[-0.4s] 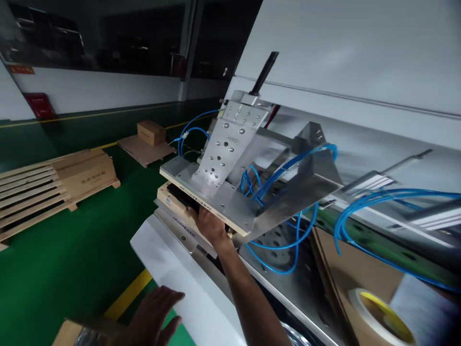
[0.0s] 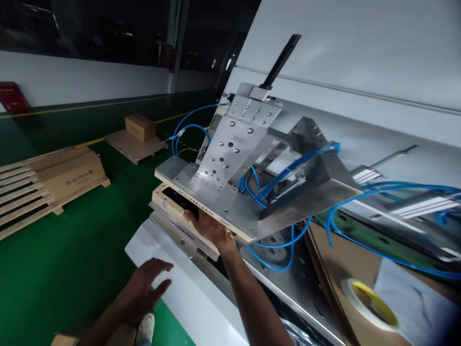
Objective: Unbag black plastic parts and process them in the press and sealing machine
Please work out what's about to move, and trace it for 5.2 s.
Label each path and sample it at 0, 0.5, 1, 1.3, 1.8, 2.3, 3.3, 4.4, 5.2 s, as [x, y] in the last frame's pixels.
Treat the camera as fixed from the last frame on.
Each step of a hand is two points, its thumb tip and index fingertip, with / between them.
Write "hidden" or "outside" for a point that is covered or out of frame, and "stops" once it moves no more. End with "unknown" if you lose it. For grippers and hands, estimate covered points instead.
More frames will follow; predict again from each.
black plastic trim panel: [193, 209] [190, 212] [177, 209] [177, 209] [177, 209] [177, 209] hidden hidden hidden
left hand: [167, 278]/[173, 267] [173, 211]/[172, 195] outside outside outside outside outside unknown
right hand: [189, 209]/[199, 195] [190, 237]/[200, 223] outside outside outside unknown

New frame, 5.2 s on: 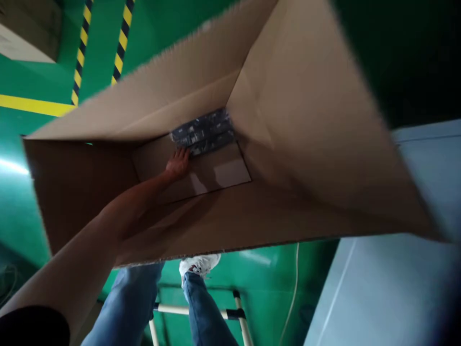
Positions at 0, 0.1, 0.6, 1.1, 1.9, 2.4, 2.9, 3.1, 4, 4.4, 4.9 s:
black plastic trim panel: [207, 146] [210, 145] [197, 173] outside outside outside outside outside outside outside outside
clear plastic bag: [207, 146] [210, 145] [199, 172] outside outside outside outside outside outside outside outside
left hand: [192, 164]/[190, 153] [195, 163]/[191, 149] [189, 178]/[179, 178] outside unknown

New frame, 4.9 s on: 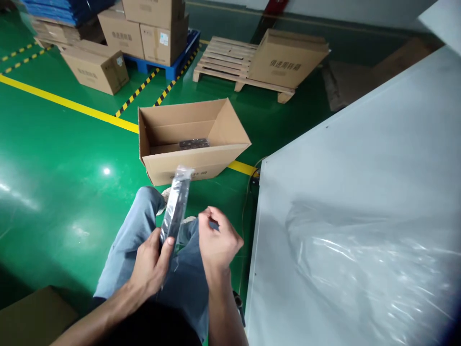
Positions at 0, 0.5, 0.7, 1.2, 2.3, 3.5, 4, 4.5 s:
black plastic trim panel: [173, 216] [185, 225] [183, 238] [176, 260] [176, 232] [158, 238] [171, 231] [168, 242]
clear plastic bag: [175, 211] [188, 221] [189, 233] [188, 254] [179, 232] [180, 231] [189, 228] [193, 239]
left hand: [170, 235]/[170, 243] [176, 248]/[175, 242] [171, 249]/[172, 248] [164, 248]/[169, 255] [177, 226]/[178, 218] [162, 222]/[166, 228] [167, 220]/[171, 221] [172, 220]/[167, 220]
right hand: [210, 210]/[204, 209] [209, 207]/[204, 205] [217, 206]/[213, 207] [226, 196]/[218, 205] [189, 235]/[185, 215] [215, 227]/[210, 211] [219, 237]/[213, 218] [227, 232]/[225, 217]

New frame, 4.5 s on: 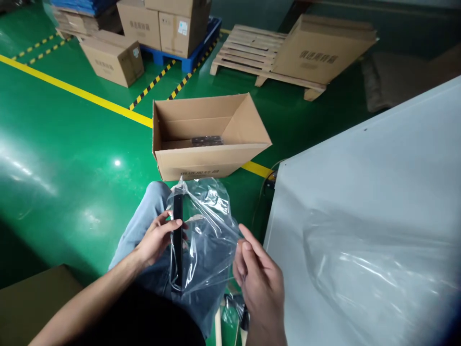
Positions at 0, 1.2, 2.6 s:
black plastic trim panel: [177, 240] [166, 241] [171, 218]
clear plastic bag: [204, 240] [201, 251] [211, 216]
left hand: [183, 218]/[177, 218] [167, 218]/[180, 228] [172, 205]/[171, 204]
right hand: [242, 237]/[239, 221] [253, 213]/[239, 216] [260, 235]/[252, 232]

